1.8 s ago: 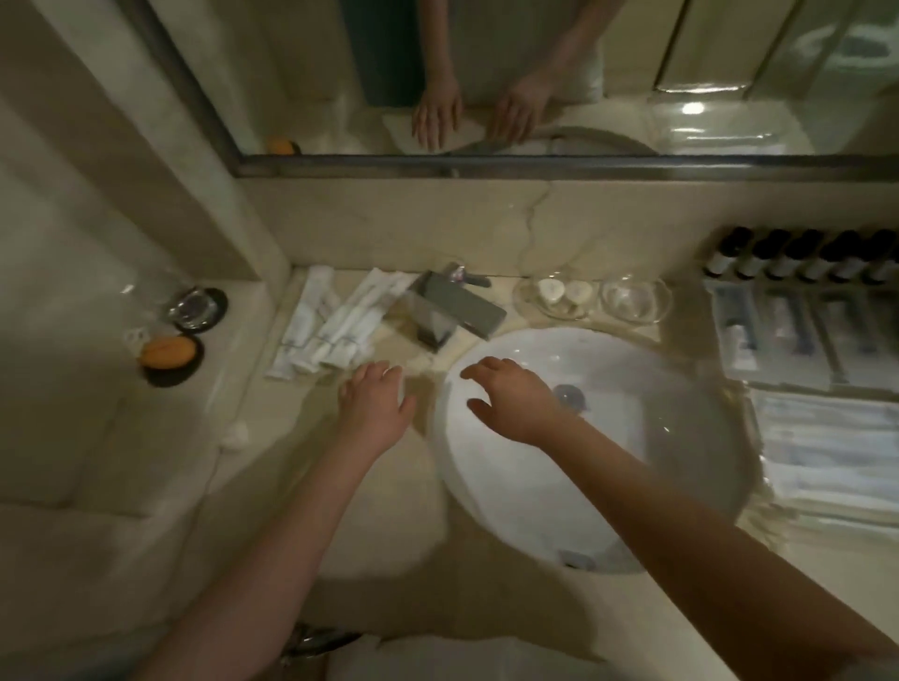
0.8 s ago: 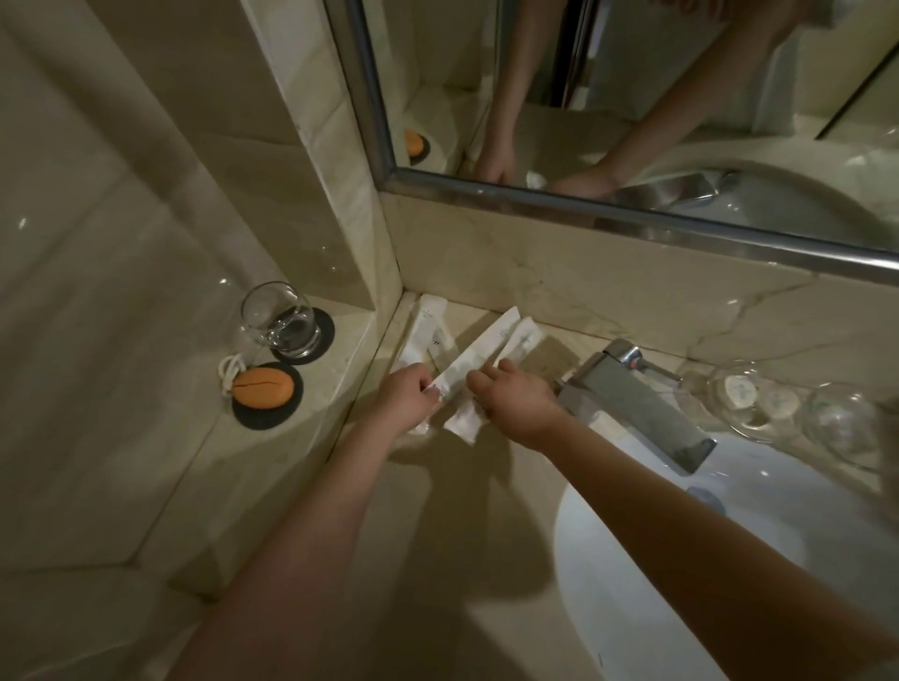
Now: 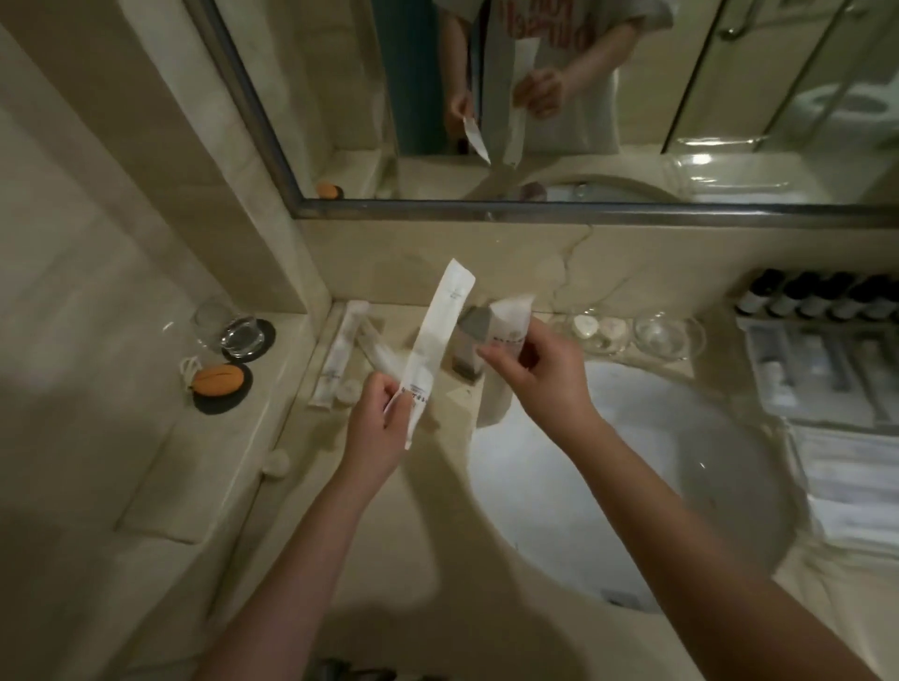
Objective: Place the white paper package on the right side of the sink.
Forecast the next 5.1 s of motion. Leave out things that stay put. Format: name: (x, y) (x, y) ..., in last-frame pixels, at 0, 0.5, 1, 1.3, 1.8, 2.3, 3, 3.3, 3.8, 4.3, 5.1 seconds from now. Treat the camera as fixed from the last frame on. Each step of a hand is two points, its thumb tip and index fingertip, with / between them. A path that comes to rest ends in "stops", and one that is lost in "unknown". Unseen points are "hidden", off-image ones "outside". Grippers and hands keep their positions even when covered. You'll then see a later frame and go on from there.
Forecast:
white paper package: (433, 345) (716, 432) outside outside (898, 527) outside outside outside outside outside outside
white paper package: (500, 359) (805, 510) outside outside outside outside stops
left hand: (408, 393)/(403, 404) (677, 469)/(680, 478) (865, 540)/(877, 552) (869, 546)/(864, 552) (877, 550)/(877, 555) outside outside outside (895, 662)/outside (819, 531)/(814, 494) (391, 424)/(373, 392)
right hand: (482, 348)/(491, 347) (849, 484)/(851, 480) outside outside outside outside outside outside outside outside (469, 412)/(463, 381)

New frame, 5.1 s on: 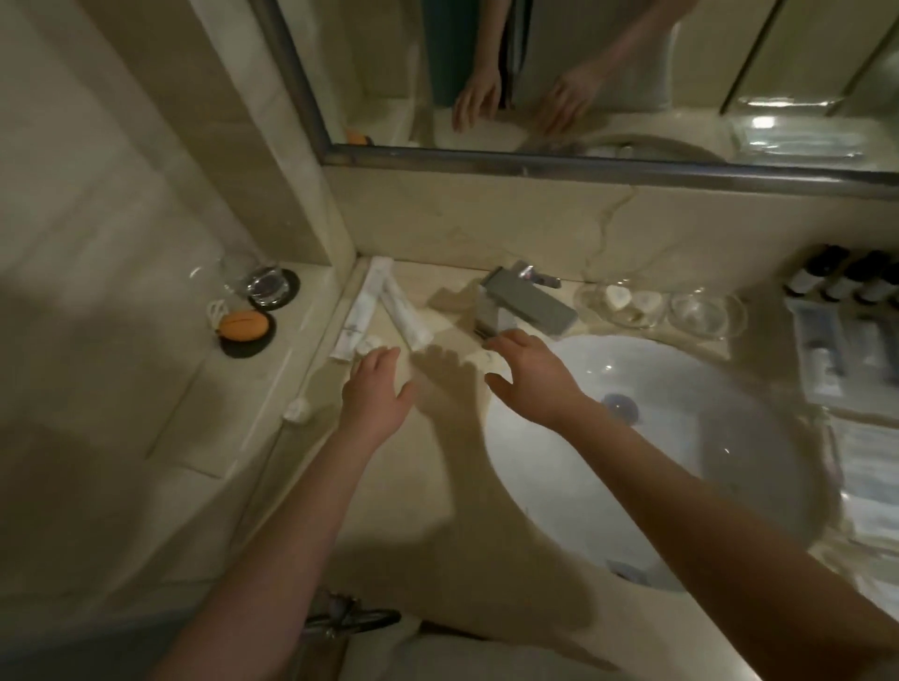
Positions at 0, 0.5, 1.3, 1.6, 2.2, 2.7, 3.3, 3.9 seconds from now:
white paper package: (405, 313) (390, 301) (392, 288) (407, 282) (569, 355) (755, 433) outside outside
white paper package: (361, 307) (357, 292) (360, 277) (365, 249) (498, 328) (715, 350) outside outside
left hand: (410, 382)/(393, 348) (355, 322)/(341, 311) (351, 296)/(346, 295) (361, 278)/(358, 279) (498, 353)/(493, 354) (736, 377)/(712, 386) outside outside
right hand: (489, 375)/(486, 344) (409, 334)/(413, 313) (404, 309)/(414, 311) (423, 314)/(426, 302) (588, 417)/(580, 406) (760, 517)/(786, 486) outside outside

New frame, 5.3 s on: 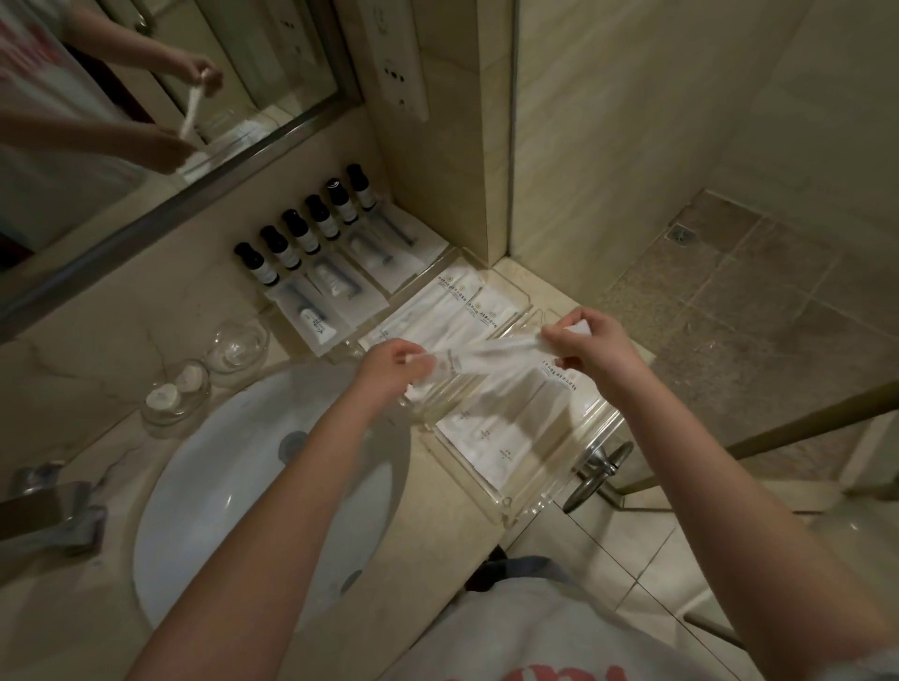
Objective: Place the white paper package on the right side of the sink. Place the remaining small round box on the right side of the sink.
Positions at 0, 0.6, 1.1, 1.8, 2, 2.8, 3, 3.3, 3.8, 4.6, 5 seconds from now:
white paper package: (492, 351) (461, 354) (554, 371) (559, 431) (553, 432) (540, 450) (540, 450) (540, 450) hidden hidden hidden
left hand: (435, 357)/(427, 355) (472, 338)/(484, 348) (547, 379)/(549, 383) (528, 461)/(530, 408) (527, 465)/(528, 405) (446, 405)/(436, 363) (367, 423)/(351, 381) (221, 526)/(197, 490) outside outside outside
right hand: (540, 331)/(560, 334) (531, 360)/(527, 363) (568, 303)/(570, 295) (587, 391)/(600, 363) (569, 403)/(573, 362) (490, 386)/(489, 346) (423, 408)/(420, 370) (284, 493)/(274, 454) (51, 670)/(29, 643) outside outside

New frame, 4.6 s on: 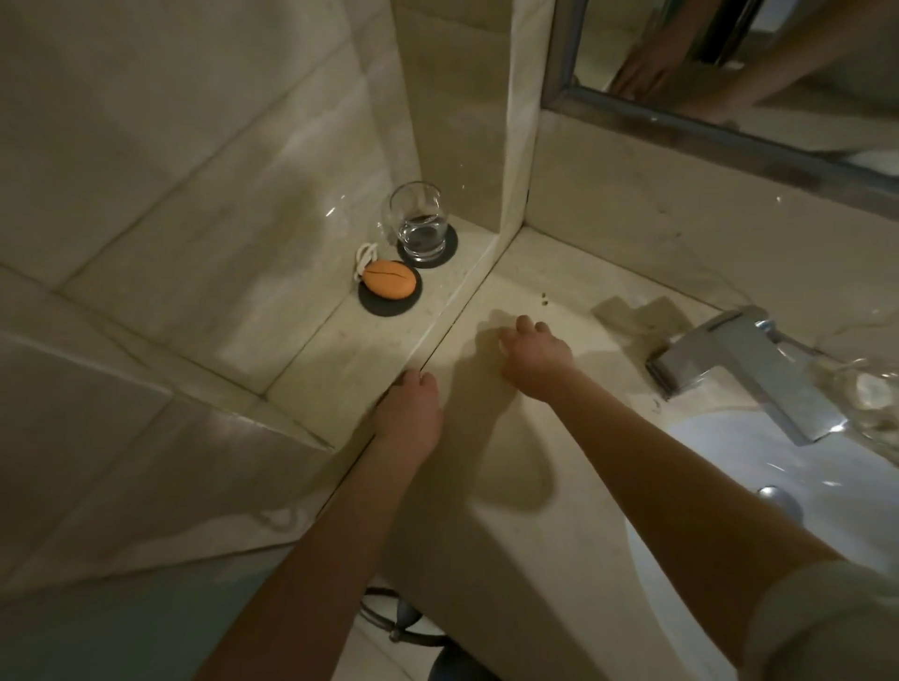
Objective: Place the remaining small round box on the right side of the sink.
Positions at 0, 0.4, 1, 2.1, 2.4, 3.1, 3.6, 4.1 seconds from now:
small round white box: (440, 395) (449, 394) (616, 406) outside outside outside outside outside
small round white box: (523, 347) (529, 348) (723, 418) outside stops
left hand: (438, 402)/(425, 378) (456, 402)/(446, 380) (626, 428)/(615, 383) outside outside outside outside outside
right hand: (512, 354)/(506, 332) (527, 359)/(531, 337) (716, 448)/(730, 410) outside outside stops

